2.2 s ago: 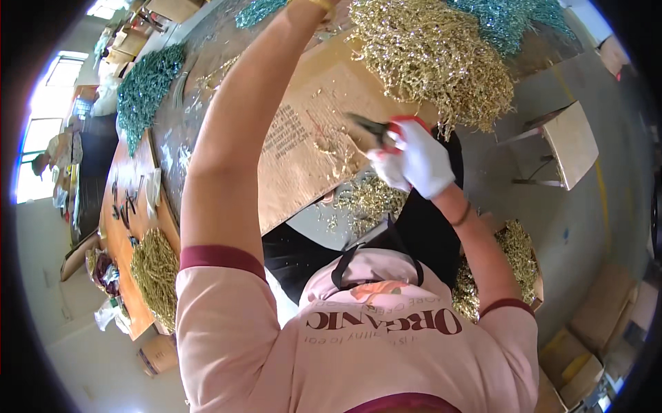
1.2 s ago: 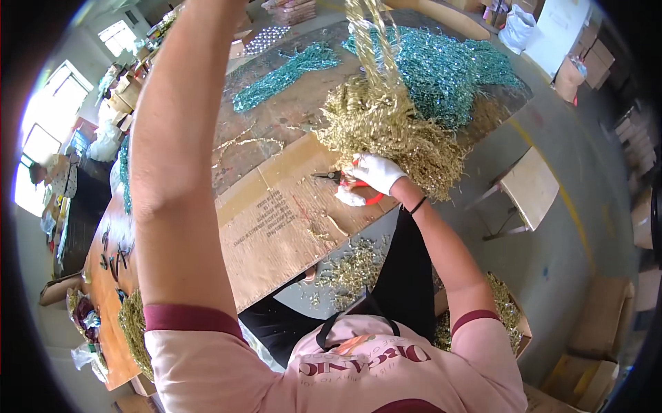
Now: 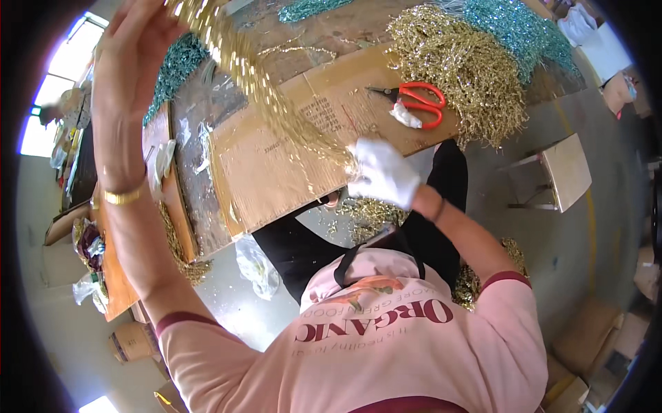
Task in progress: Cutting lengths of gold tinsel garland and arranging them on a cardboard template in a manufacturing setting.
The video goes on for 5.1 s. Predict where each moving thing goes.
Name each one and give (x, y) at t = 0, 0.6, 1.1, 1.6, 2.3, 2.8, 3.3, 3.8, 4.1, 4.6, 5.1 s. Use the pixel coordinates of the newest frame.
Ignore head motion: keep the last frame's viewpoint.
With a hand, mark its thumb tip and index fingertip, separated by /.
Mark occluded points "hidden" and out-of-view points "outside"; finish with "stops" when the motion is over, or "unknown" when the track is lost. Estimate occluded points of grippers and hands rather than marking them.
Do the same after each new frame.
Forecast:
bundle of gold tinsel strands: (264, 95) (319, 128) (326, 205) (304, 188) (300, 192) (314, 188) (309, 192) (302, 193) (303, 191) (296, 194) (307, 187)
left hand: outside (252, 110)/(258, 100) (228, 218)/(228, 213) (233, 222)/(233, 217) (230, 227)/(230, 222) (219, 230)/(221, 225) (228, 232)/(228, 226) (230, 230)/(229, 226) (229, 228)/(228, 225) (342, 170)/(343, 156) (368, 162)/(369, 153)
right hand: (360, 188)/(358, 165) (338, 161)/(331, 150) (411, 208)/(406, 202) (390, 159)/(374, 147) (387, 159)/(374, 146) (393, 159)/(385, 138) (409, 152)/(402, 134) (392, 155)/(383, 143) (390, 150)/(383, 137) (378, 158)/(376, 145) (387, 158)/(384, 150)

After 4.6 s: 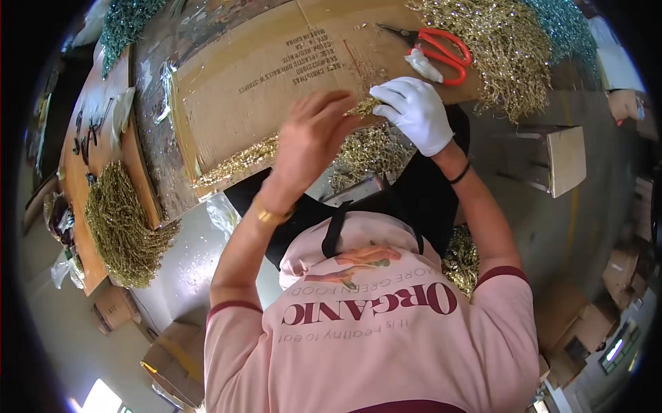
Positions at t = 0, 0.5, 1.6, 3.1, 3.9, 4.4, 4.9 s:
red-handled scissors: (427, 45) (427, 45) (426, 50) (446, 120) (410, 161) (428, 164) (437, 173)
bundle of gold tinsel strands: (277, 147) (292, 136) stops
left hand: (338, 120)/(341, 104) (368, 111)/(370, 101) (378, 117)/(372, 111) (378, 120)/(373, 115) (367, 114)/(370, 104) (380, 114)/(376, 108) (378, 116)/(374, 108)
right hand: (381, 109)/(380, 92) (391, 109)/(389, 100) (439, 64)/(442, 53) (459, 107)/(427, 105) (399, 164)/(399, 176) (422, 156)/(415, 160) (422, 163)/(417, 156)

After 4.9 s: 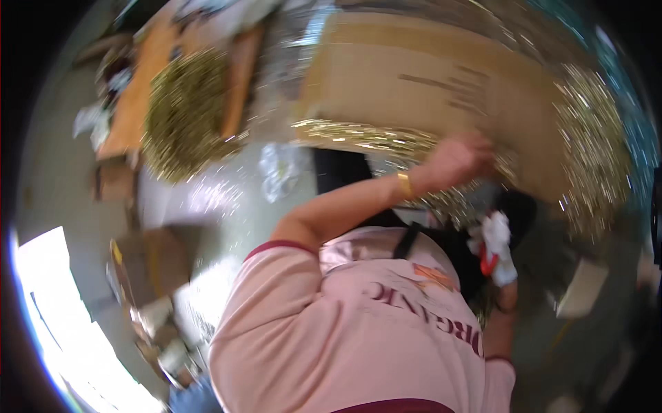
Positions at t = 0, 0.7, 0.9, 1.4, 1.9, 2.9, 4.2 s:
red-handled scissors: (490, 240) (480, 222) (476, 219) (470, 214) (469, 211) (477, 217) (466, 211)
right hand: (484, 225)/(480, 216) (469, 238)/(465, 217) (466, 239)/(461, 215) (461, 228)/(462, 226) (459, 220)/(459, 217) (468, 219)/(460, 223) (457, 220)/(464, 217)

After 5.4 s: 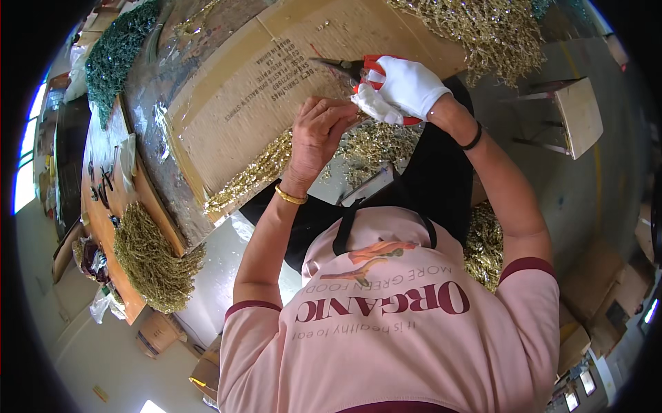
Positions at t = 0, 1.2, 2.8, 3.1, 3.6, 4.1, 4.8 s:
red-handled scissors: (368, 78) (397, 148) (371, 95) (367, 98) (407, 153) (396, 156) (393, 113)
bundle of gold tinsel strands: (275, 156) (276, 158) (269, 154) (274, 172) (274, 154) stops
left hand: (349, 120)/(353, 110) (350, 123)/(353, 113) (346, 119)/(350, 109) (353, 133)/(352, 124) (348, 117)/(351, 110) (348, 124)/(351, 116) (342, 120)/(348, 113)
right hand: (370, 82)/(380, 70) (398, 166)/(402, 158) (372, 106)/(370, 96) (372, 105)/(380, 93) (404, 151)/(400, 171) (393, 180)/(378, 163) (386, 123)/(393, 106)

